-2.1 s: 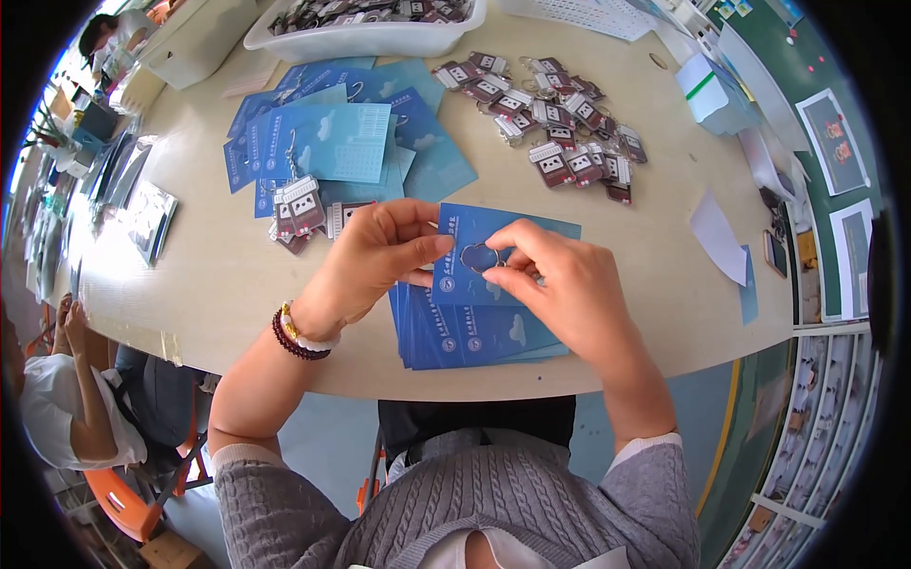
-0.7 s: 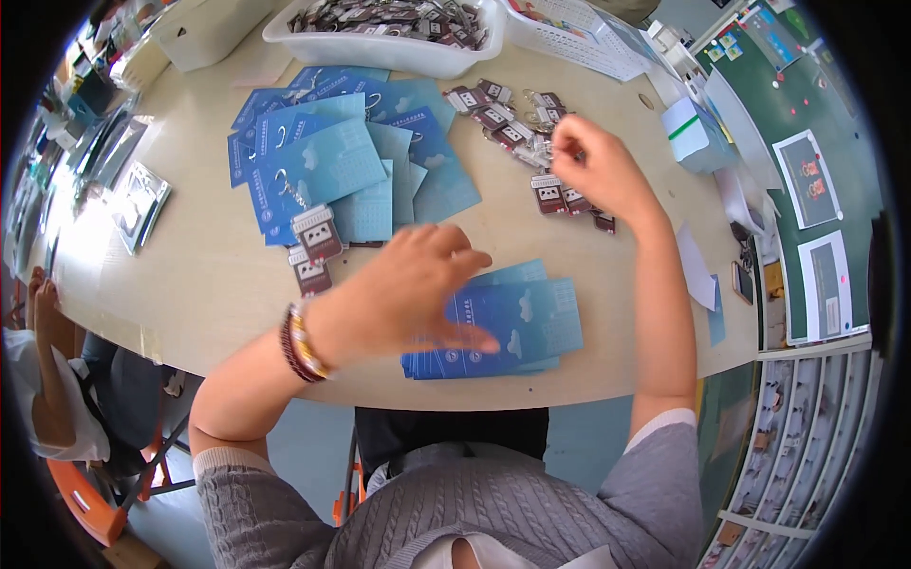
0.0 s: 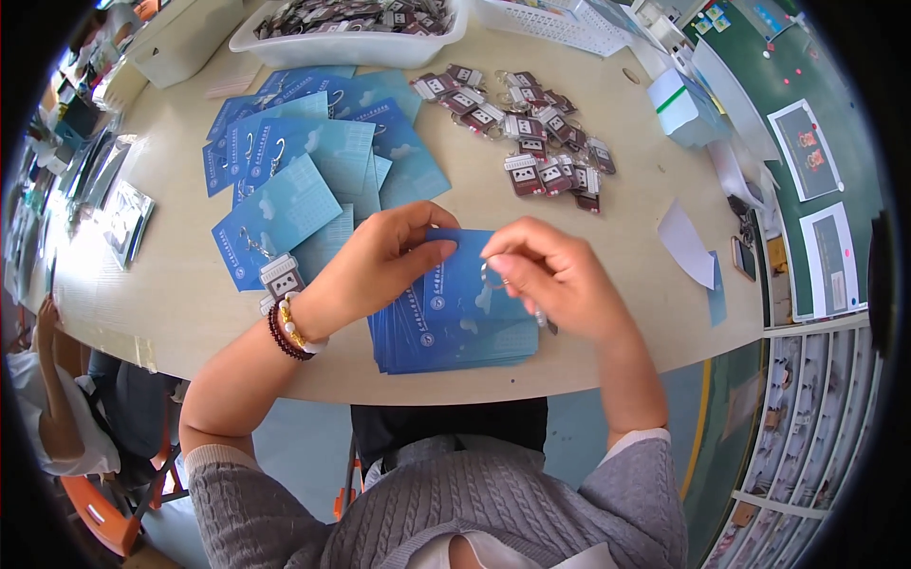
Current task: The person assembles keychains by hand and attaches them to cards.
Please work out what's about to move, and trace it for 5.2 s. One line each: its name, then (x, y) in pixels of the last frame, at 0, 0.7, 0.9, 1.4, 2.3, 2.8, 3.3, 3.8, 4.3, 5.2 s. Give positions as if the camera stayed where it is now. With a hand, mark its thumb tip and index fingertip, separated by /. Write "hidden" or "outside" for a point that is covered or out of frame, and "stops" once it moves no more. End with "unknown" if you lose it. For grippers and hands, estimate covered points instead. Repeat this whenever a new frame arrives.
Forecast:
blue backing card: (470, 277) (509, 239) (494, 209) (511, 199) (501, 287) (505, 242) (472, 219) (465, 217) (277, 115) (187, 196)
maroon and white keychain: (542, 319) (603, 300) (559, 321) (538, 317) (586, 327) (587, 302) (482, 240) (473, 225) (364, 194) (177, 159)
blue backing card: hidden hidden hidden hidden (471, 356) (471, 356) (471, 356) (471, 356) (471, 356) (495, 348)
left hand: (451, 255)/(453, 241) (445, 263)/(438, 246) (424, 235)/(417, 220) (424, 228)/(424, 217) (442, 290)/(451, 254) (450, 229)/(460, 252) (435, 203)/(466, 212) (423, 197)/(422, 235) (255, 124)/(224, 101) (486, 356)/(514, 277)
right hand: (499, 256)/(498, 255) (605, 227)/(600, 223) (569, 247)/(571, 241) (573, 240)/(578, 238) (563, 264)/(559, 263) (589, 223)/(585, 220) (468, 214)/(473, 211) (468, 210)/(474, 208) (475, 213)/(479, 163) (548, 132)/(545, 125)

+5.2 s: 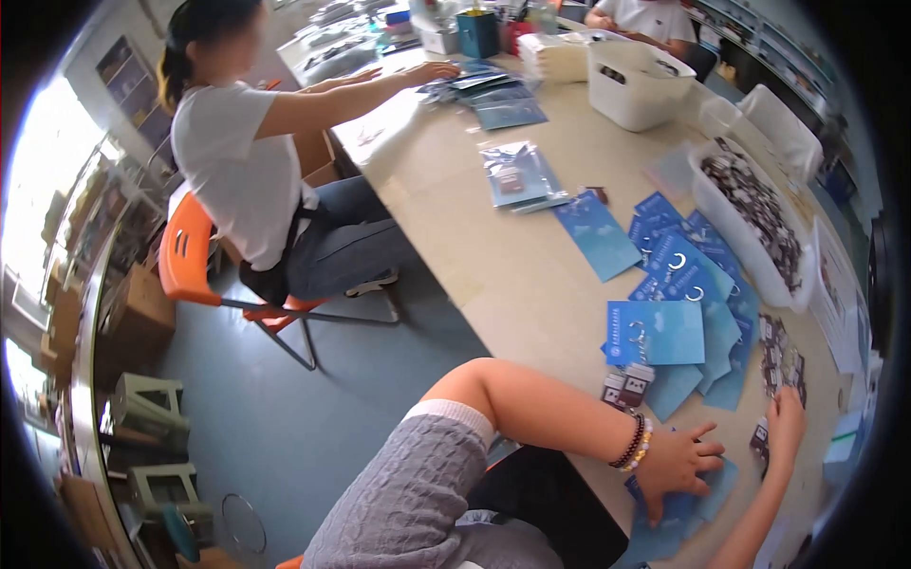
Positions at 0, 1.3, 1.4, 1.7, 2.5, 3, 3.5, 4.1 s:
blue backing card: (669, 519) (731, 452) (733, 451) (740, 456) (726, 457) (735, 449) (728, 442) (704, 363)
maroon and white keychain: hidden (701, 486) (701, 487) (699, 451) (696, 445) (701, 446) (701, 464) (669, 350)
left hand: (643, 519)/(705, 486) (715, 453)/(724, 434) (717, 450)/(725, 433) (719, 439)/(726, 432) (705, 431)/(714, 427) (712, 434)/(729, 420) (717, 391)/(734, 368) (679, 443)/(704, 400)
right hand: (778, 405)/(780, 399) (728, 449)/(728, 442) (731, 448)/(731, 440) (724, 455)/(729, 448) (718, 449)/(727, 450) (724, 446)/(729, 450) (719, 460)/(734, 444) (751, 396)/(752, 391)

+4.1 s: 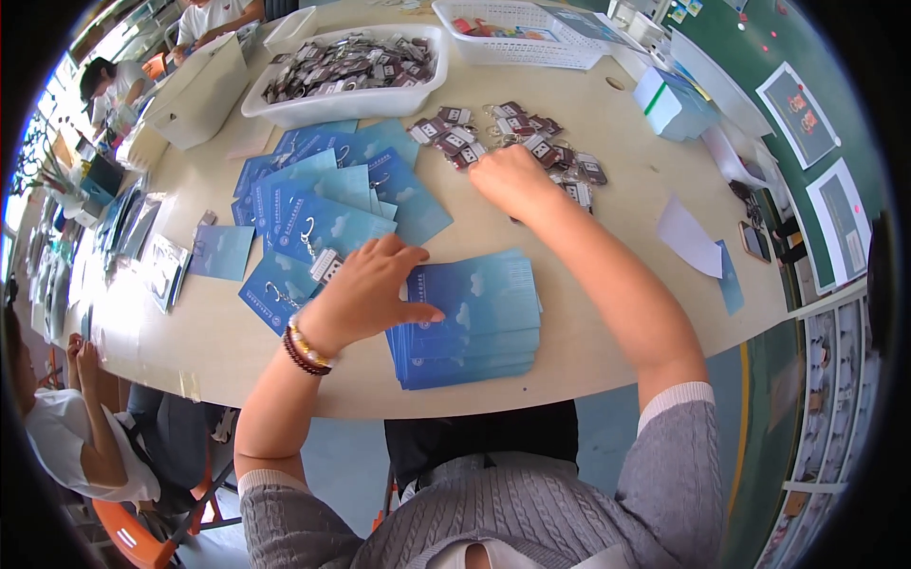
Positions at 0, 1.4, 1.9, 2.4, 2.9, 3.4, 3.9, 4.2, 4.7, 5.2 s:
blue backing card: (473, 296) (457, 284) (461, 275) (459, 287) (455, 306) (448, 296) (460, 290) (457, 291) (475, 275) (481, 273)
maroon and white keychain: hidden (577, 219) (514, 325) (530, 314) (477, 312) (477, 312) (504, 315) (506, 323) (521, 316) (503, 308)
left hand: (430, 308)/(419, 253) (429, 267)/(426, 245) (442, 268)/(446, 262) (443, 270)/(440, 270) (434, 268)/(424, 251) (429, 261)/(423, 250) (454, 284)/(458, 281) (460, 287)/(461, 286) (448, 277)/(455, 253) (442, 273)/(443, 217)
right hand: (498, 186)/(495, 181) (564, 147)/(561, 156) (483, 266)/(467, 263) (484, 282)/(490, 277) (471, 302)/(479, 294) (470, 306)/(482, 294) (475, 278)/(479, 275) (468, 273)/(469, 271) (474, 282)/(475, 254) (473, 286)/(473, 258)

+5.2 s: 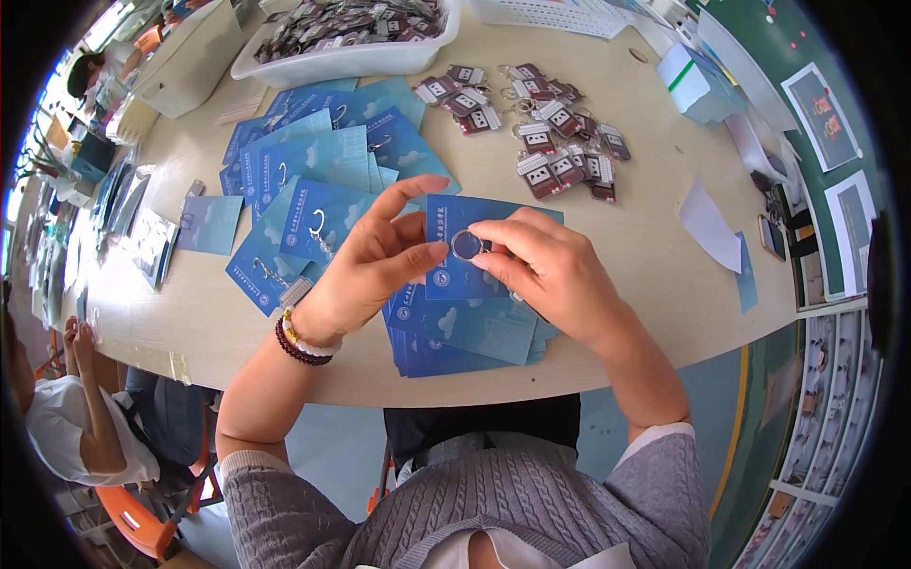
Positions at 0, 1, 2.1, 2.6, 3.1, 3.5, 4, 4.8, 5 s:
blue backing card: (487, 250) (307, 151) stops
maroon and white keychain: (510, 287) hidden (278, 207) (278, 207) (278, 207) (278, 207) (278, 207) hidden hidden
blue backing card: (477, 326) (477, 326) (435, 273) (462, 259) (428, 287) (430, 297) (436, 290) (328, 179) (328, 179)
maroon and white keychain: hidden (534, 164) (567, 218) (585, 263) (474, 288) (477, 319) (502, 317) (308, 248) (308, 248)
maroon and white keychain: hidden hidden hidden hidden hidden hidden hidden (537, 163) (561, 170)
left hand: (443, 251)/(445, 186) (366, 214)/(362, 171) (418, 254)/(409, 247) (419, 255)/(427, 219) (427, 238)/(434, 219) (432, 235)/(453, 216) (421, 229)/(435, 200) (303, 161)/(291, 132) (436, 288)/(424, 232)
right hand: (478, 265)/(479, 233) (522, 166)/(535, 152) (573, 193)/(578, 191) (549, 228)/(545, 214) (441, 305)/(454, 285) (439, 313)/(441, 276) (453, 305)/(445, 264) (511, 148)/(526, 143) (532, 143)/(538, 139)

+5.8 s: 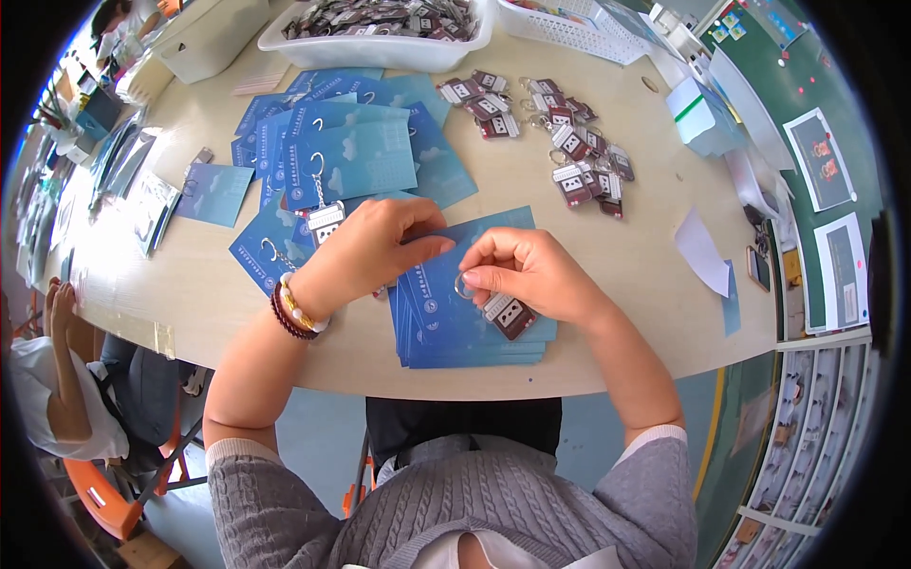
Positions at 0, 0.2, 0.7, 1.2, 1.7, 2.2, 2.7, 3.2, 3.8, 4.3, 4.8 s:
blue backing card: (467, 263) (464, 260) (472, 254) (490, 250) (483, 247) (487, 237) (423, 193) (347, 138) stops
maroon and white keychain: (508, 313) (515, 301) (540, 293) (504, 261) (522, 271) (538, 278) (475, 205) (381, 136) stops
blue backing card: hidden hidden hidden hidden hidden hidden (483, 277) (483, 277) (505, 260) (503, 247) (499, 234)
maroon and white keychain: hidden hidden hidden hidden hidden hidden hidden (572, 202) (624, 237) (475, 258) (473, 247)
left hand: (446, 256)/(432, 251) (448, 255)/(437, 237) (455, 257)/(432, 268) (462, 239)/(439, 274) (439, 215)/(430, 250) (444, 199)/(441, 202) (366, 147)/(376, 150) (394, 205)/(381, 170) (444, 247)/(440, 242) (454, 220)/(462, 211) (450, 221)/(455, 207)
right hand: (467, 276)/(466, 275) (473, 259)/(474, 263) (496, 245)/(502, 250) (486, 255)/(505, 250) (489, 243)/(502, 233) (497, 217)/(485, 214) (521, 209)/(517, 183) (557, 171)/(566, 170) (632, 168)/(616, 169) (477, 247)/(484, 242) (483, 241)/(495, 243)

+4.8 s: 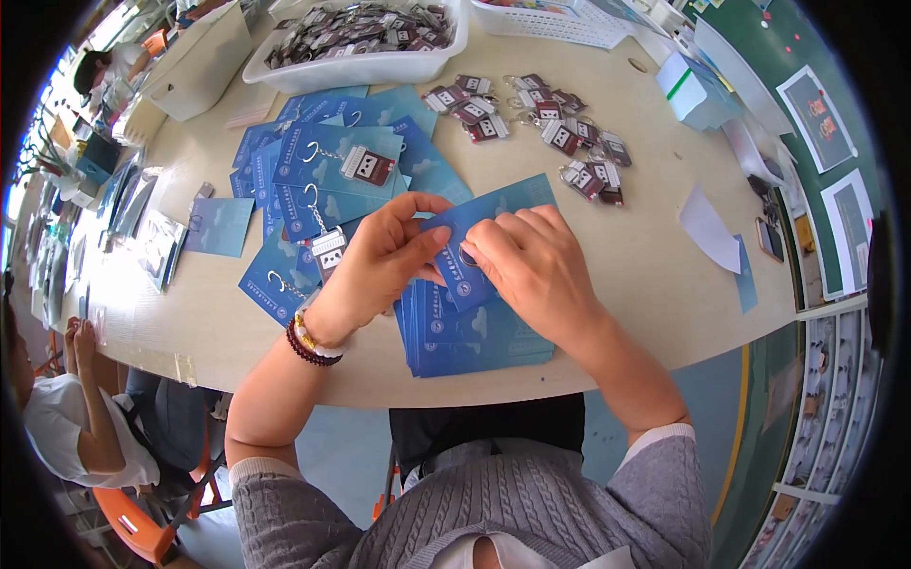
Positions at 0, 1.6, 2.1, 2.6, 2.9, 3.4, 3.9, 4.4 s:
blue backing card: (491, 239) (363, 155) stops
maroon and white keychain: (471, 253) (352, 199) (352, 199) (352, 199) (352, 199) (352, 199) (352, 199) hidden
blue backing card: (481, 324) (489, 280) (488, 279) (508, 270) (521, 270) (525, 271) (521, 258) (468, 212)
maroon and white keychain: hidden (542, 220) (548, 302) (517, 267) (505, 273) (510, 271) (553, 293) (472, 259)
left hand: (444, 231)/(449, 216) (456, 238)/(467, 223) (473, 245)/(475, 216) (483, 262)/(490, 274) (479, 252)/(497, 265) (483, 255)/(488, 278) (468, 239)/(482, 261) (387, 176)/(396, 196)
right hand: (479, 246)/(490, 247) (619, 193)/(612, 188) (511, 251)/(499, 261) (529, 247)/(517, 248) (512, 265)/(513, 257) (515, 261)/(523, 256) (522, 260)/(516, 248) (529, 256)/(528, 241)

